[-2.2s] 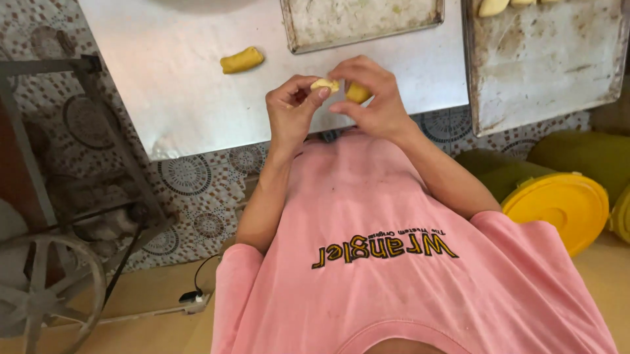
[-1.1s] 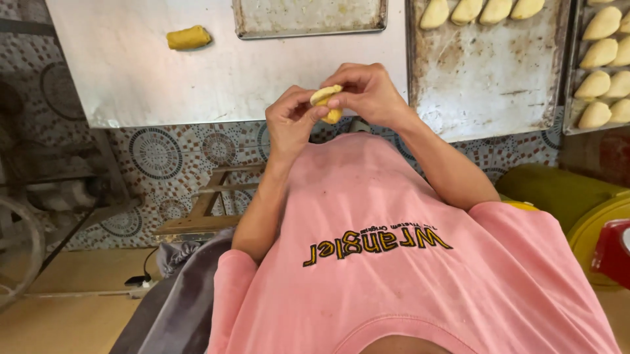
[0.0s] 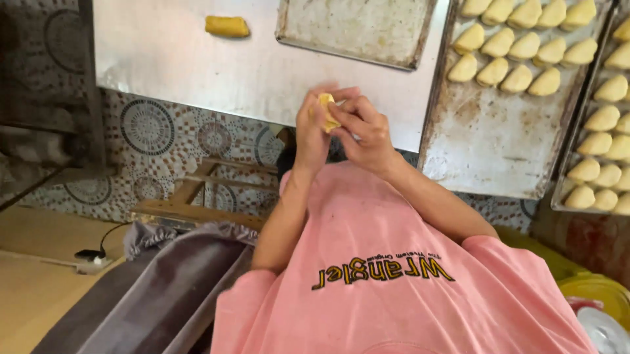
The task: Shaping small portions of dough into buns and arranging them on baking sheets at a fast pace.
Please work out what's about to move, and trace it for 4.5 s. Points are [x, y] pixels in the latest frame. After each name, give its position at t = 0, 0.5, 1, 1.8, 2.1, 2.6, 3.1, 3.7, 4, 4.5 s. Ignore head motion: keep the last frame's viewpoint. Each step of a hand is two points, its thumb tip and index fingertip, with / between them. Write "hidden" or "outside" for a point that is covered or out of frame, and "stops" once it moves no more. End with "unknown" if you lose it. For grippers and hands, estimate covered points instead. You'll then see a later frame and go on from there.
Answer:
pale dough bun: [326, 108] [288, 91] [279, 90] [288, 106] [282, 97] [295, 110] [472, 108] [555, 77] hidden hidden
short yellow filling roll: [227, 27] [227, 27] hidden hidden hidden [241, 37] [237, 110] [243, 117] [303, 78] [276, 71]
left hand: [330, 106]/[335, 91] [304, 94]/[300, 70] [296, 116]/[275, 91] [287, 117]/[273, 89] [292, 146]/[301, 131] [240, 63]/[242, 32] [228, 102]/[236, 95] [259, 117]/[247, 97] [314, 88]/[306, 64] [286, 70]/[274, 52]
right hand: [328, 129]/[330, 114] [282, 115]/[288, 94] [295, 113]/[286, 89] [302, 97]/[287, 88] [276, 88]/[277, 75] [297, 125]/[300, 108] [466, 115]/[483, 106] [526, 73]/[551, 64] [309, 84]/[317, 57] [300, 76]/[307, 66]

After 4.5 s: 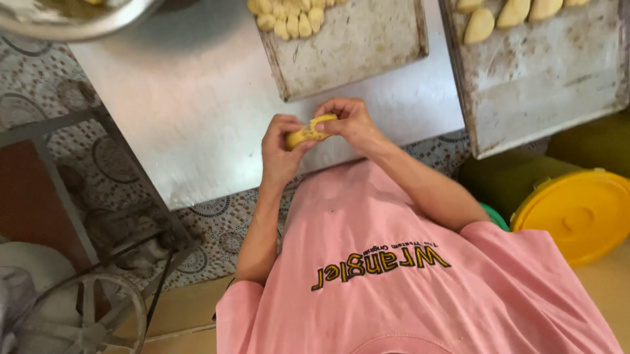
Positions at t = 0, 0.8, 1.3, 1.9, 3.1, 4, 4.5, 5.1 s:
short yellow filling roll: [300, 136] [237, 115] stops
small yellow filling piece: [324, 123] [378, 108] [312, 170] [316, 180] [323, 197] hidden hidden hidden
pale dough bun: hidden [328, 79] [287, 160] [312, 171] [331, 185] [298, 134] [299, 152] [304, 140]
left hand: [313, 139]/[295, 128] [326, 77]/[319, 73] [291, 157]/[289, 156] [317, 178]/[314, 168] [323, 182]/[316, 163] [319, 149]/[287, 142] [259, 178]/[242, 170] [329, 164]/[326, 145]
right hand: [321, 125]/[323, 112] [355, 105]/[362, 87] [283, 174]/[292, 160] [320, 189]/[307, 165] [341, 178]/[329, 162] [315, 151]/[297, 129] [257, 165]/[252, 130] [296, 147]/[294, 143]

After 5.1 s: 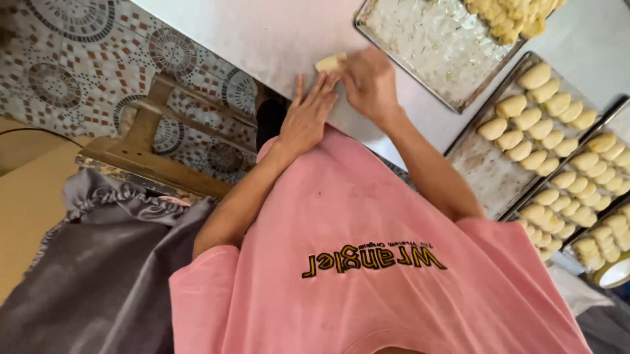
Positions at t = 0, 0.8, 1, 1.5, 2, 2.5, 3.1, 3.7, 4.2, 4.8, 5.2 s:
short yellow filling roll: outside outside [320, 53] [434, 114] outside outside stops
pale dough bun: [331, 64] [419, 134] [466, 147] [483, 143] stops
small yellow filling piece: hidden hidden hidden hidden [426, 86] [434, 174] [401, 104] [362, 105] [377, 97] [363, 62] [339, 114]
pale dough bun: hidden hidden hidden hidden hidden outside [371, 83] [367, 89] [386, 87] [369, 58] [343, 112]
left hand: [320, 107]/[335, 88] outside [313, 60]/[305, 33] [424, 119]/[434, 92] [360, 18]/[365, 2] outside [372, 83]/[363, 84] [363, 101]/[358, 86] [373, 94]/[376, 72] [390, 55]/[384, 25] [365, 154]/[359, 53]
right hand: [333, 62]/[335, 56] [407, 136]/[425, 128] [453, 150]/[475, 142] [414, 117]/[434, 93] [414, 88]/[423, 77] [439, 155]/[438, 171] [375, 89]/[384, 83] [363, 114]/[373, 75] [381, 85]/[382, 77] [369, 89]/[378, 64] [347, 112]/[352, 97]

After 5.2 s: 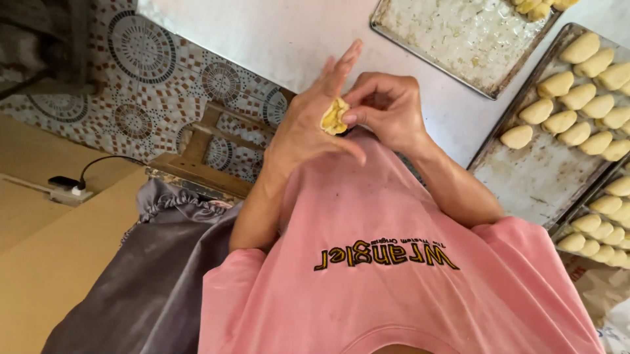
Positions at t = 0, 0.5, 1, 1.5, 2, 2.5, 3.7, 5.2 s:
pale dough bun: [335, 115] [329, 63] [325, 61] [321, 58] [356, 87] [389, 114] [535, 146] [535, 146]
left hand: [367, 153]/[340, 63] [340, 85]/[302, 42] [252, 58]/[231, 28] [318, 65]/[305, 29] [298, 124]/[315, 109] [366, 37]/[384, 32] outside outside
right hand: [341, 115]/[346, 102] [347, 92]/[355, 47] [274, 36]/[290, 0] [307, 31]/[307, 17] [280, 31]/outside [382, 122]/[396, 111] outside [277, 30]/outside

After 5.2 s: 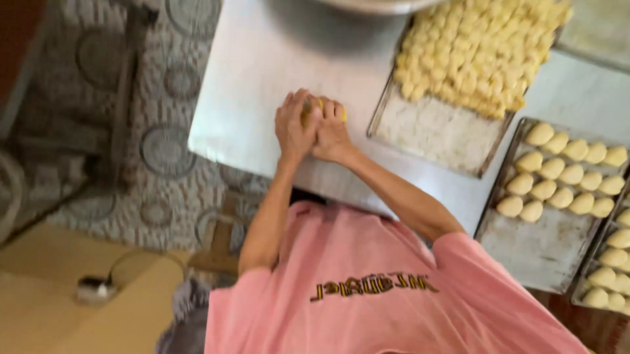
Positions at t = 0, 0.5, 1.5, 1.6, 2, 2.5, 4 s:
large yellow filling portion: [325, 109] [286, 101] [316, 72] [311, 54] [320, 80] [321, 97] [319, 134]
left hand: [312, 113]/[300, 96] [306, 98]/[304, 101] [317, 74]/[316, 57] [311, 59]/[312, 63] [319, 68]/[315, 55] [318, 93]/[318, 81] [344, 145]/[347, 134]
right hand: [306, 153]/[310, 101] [303, 108]/[305, 95] [311, 90]/[312, 65] [313, 73]/[318, 69] [322, 98]/[317, 53] [317, 106]/[320, 86] [342, 144]/[342, 134]

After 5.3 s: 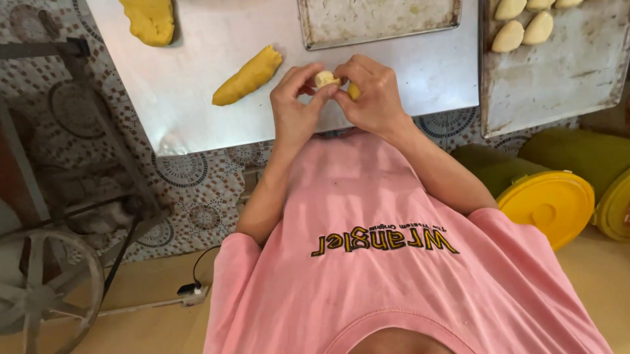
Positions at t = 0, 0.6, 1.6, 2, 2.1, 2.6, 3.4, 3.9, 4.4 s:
small yellow filling piece: [353, 90] [379, 85] [377, 81] [408, 112] [400, 110] hidden hidden hidden hidden
pale dough bun: [326, 79] [360, 79] [377, 79] [411, 109] [400, 107] [380, 91] [366, 96] [358, 98] hidden
left hand: [337, 87]/[324, 66] [363, 87]/[358, 80] [368, 91]/[366, 74] [398, 95]/[411, 83] [406, 98]/[410, 84] [389, 81]/[375, 65] [315, 119]/[286, 106] [358, 119]/[344, 88] [387, 160]/[388, 146]
right hand: [335, 86]/[338, 80] [376, 95]/[378, 76] [371, 97]/[378, 73] [414, 122]/[411, 98] [411, 111]/[408, 106] [406, 101]/[404, 81] [323, 105]/[322, 70] [363, 91]/[351, 84] [344, 97]/[342, 64]

